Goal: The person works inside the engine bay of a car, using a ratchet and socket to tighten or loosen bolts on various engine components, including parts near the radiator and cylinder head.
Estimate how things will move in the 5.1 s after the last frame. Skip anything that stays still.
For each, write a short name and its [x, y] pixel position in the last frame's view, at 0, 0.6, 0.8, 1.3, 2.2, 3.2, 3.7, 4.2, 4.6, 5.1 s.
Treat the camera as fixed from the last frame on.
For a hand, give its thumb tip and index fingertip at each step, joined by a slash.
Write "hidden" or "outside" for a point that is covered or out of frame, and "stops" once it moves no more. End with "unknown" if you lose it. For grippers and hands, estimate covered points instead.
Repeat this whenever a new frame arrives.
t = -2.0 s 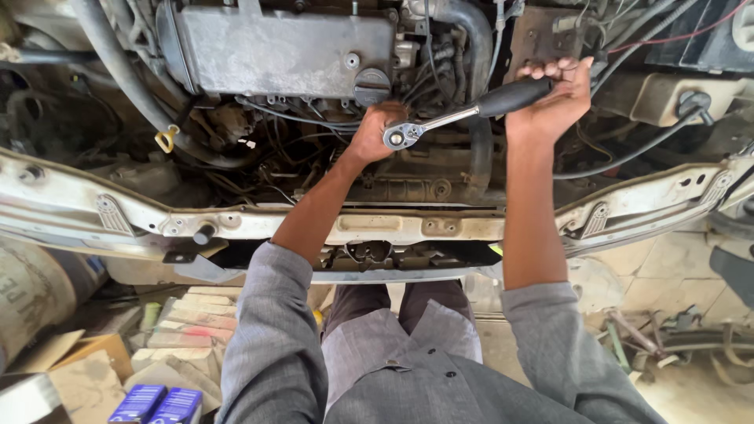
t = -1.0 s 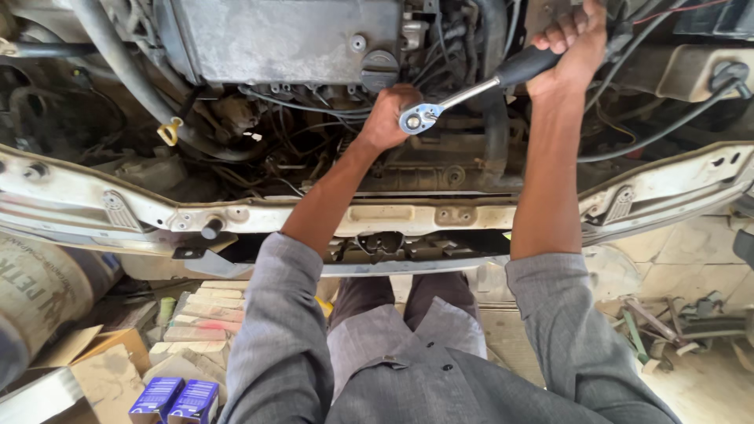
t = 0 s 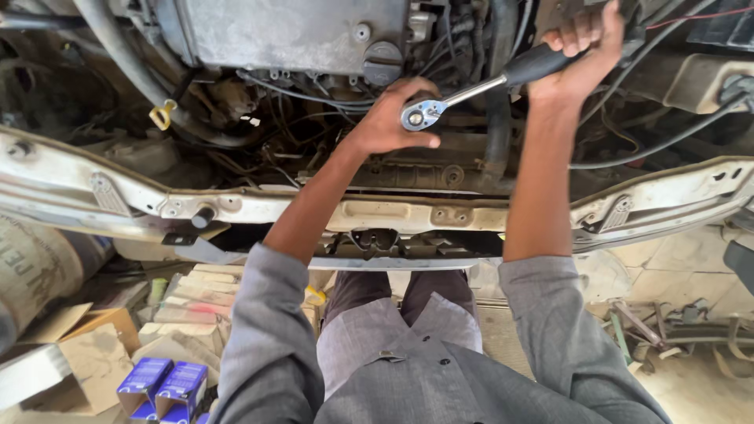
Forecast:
chrome socket ratchet with black handle: [502, 79] [507, 79] [507, 78] [506, 72] [494, 67] [478, 44] [486, 52] [488, 103] [470, 79] [516, 104]
left hand: [433, 142]/[430, 104] [462, 107]/[442, 109] [462, 104]/[444, 104] [461, 100]/[445, 101] [449, 101]/[439, 98] [450, 85]/[442, 88] [456, 109]/[433, 103] [442, 98]/[427, 93] [469, 132]/[452, 91] [448, 146]/[432, 106]
right hand: [620, 7]/[600, 37] [597, 16]/[575, 43] [594, 13]/[577, 39] [594, 1]/[576, 27] [551, 47]/[503, 52] outside/[488, 15] [554, 13]/[502, 38] [551, 101]/[511, 93] [494, 48]/[477, 56] [578, 108]/[520, 97]

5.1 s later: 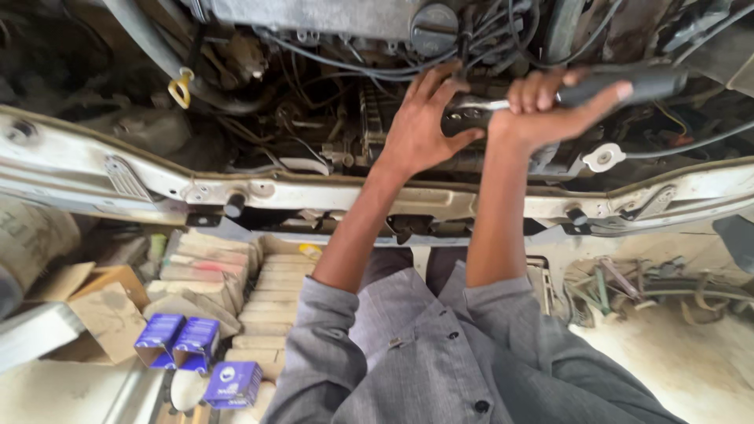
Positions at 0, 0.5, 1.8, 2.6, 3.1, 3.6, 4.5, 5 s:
chrome socket ratchet with black handle: [560, 97] [554, 116] [545, 94] [533, 60] [546, 88] [530, 29] [507, 38] [532, 54]
left hand: [474, 135]/[462, 89] [454, 129]/[464, 105] [486, 104]/[486, 94] [465, 101]/[461, 86] [471, 96]/[478, 85] [498, 85]/[485, 73] [433, 81]/[453, 62] [428, 84]/[446, 60]
right hand: [628, 109]/[565, 88] [627, 119]/[572, 108] [607, 89]/[559, 84] [588, 35]/[529, 45] [611, 85]/[561, 75] outside/[547, 8] outside/[538, 20] [591, 37]/[551, 43]

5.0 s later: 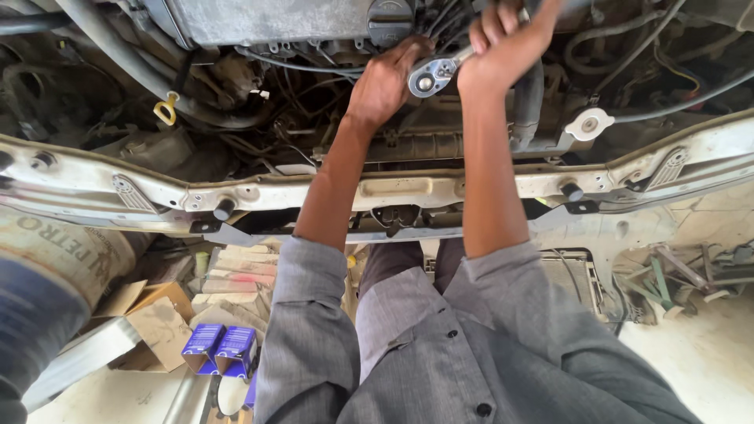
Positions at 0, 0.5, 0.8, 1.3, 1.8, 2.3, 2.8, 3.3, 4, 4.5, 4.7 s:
chrome socket ratchet with black handle: [507, 26] [504, 24] [514, 86] [454, 24] [515, 45] [513, 42] [460, 31] [513, 84] [451, 27] [538, 27] outside
left hand: [409, 71]/[423, 45] [414, 73]/[424, 53] [427, 80]/[433, 41] [417, 69]/[425, 37] [417, 70]/[426, 39] [421, 73]/[430, 45] [420, 63]/[428, 35] [425, 72]/[433, 43] [415, 61]/[425, 39] [419, 63]/[434, 34] [421, 63]/[434, 35]
right hand: outside/[522, 11] outside/[515, 18] [504, 77]/[513, 66] [449, 2]/[445, 16] [502, 37]/[506, 27] [494, 48]/[495, 39] [469, 8]/[460, 22] [499, 77]/[503, 64] [456, 8]/[451, 14] [510, 26]/[513, 20] outside

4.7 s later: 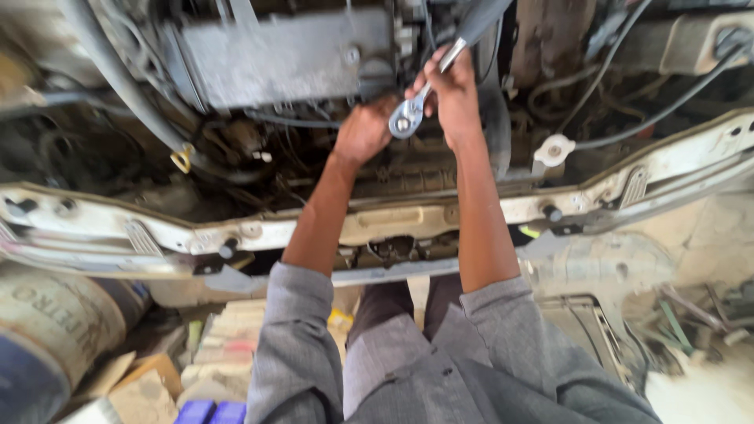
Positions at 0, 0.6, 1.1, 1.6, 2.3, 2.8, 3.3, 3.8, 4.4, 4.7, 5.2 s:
chrome socket ratchet with black handle: [455, 51] [477, 94] [461, 67] [461, 54] [473, 102] [476, 75] [452, 39] [474, 111] [475, 111] [471, 82] [554, 107]
left hand: [393, 123]/[400, 101] [393, 122]/[400, 98] [392, 120]/[398, 93] [389, 118]/[397, 94] [390, 117]/[399, 93] [393, 112]/[402, 94] [391, 113]/[399, 92] [394, 116]/[404, 99] [394, 121]/[406, 98] [394, 122]/[404, 100] [369, 111]/[373, 92]
right hand: [432, 64]/[437, 58] [450, 93]/[457, 88] [434, 80]/[442, 69] [432, 69]/[442, 57] [447, 98]/[456, 94] [441, 83]/[454, 73] [427, 66]/[434, 49] [447, 106]/[457, 101] [446, 107]/[457, 101] [440, 93]/[449, 81] [518, 126]/[535, 111]

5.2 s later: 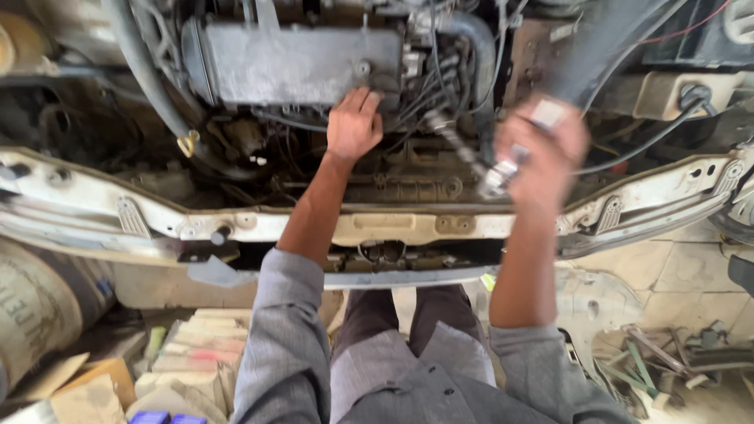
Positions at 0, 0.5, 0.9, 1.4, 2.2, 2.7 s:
chrome socket ratchet with black handle: [547, 113] [638, 309] [632, 323] [621, 332] [608, 364] [581, 423]
left hand: [375, 117]/[381, 99] [394, 123]/[391, 115] [390, 123]/[385, 119] [388, 125]/[386, 117] [380, 122]/[385, 111] [381, 183]/[389, 169]
right hand: [514, 130]/[530, 115] [590, 295]/[600, 301] [586, 310]/[597, 311] [577, 319]/[588, 320] [563, 349]/[573, 349] [540, 405]/[544, 409]

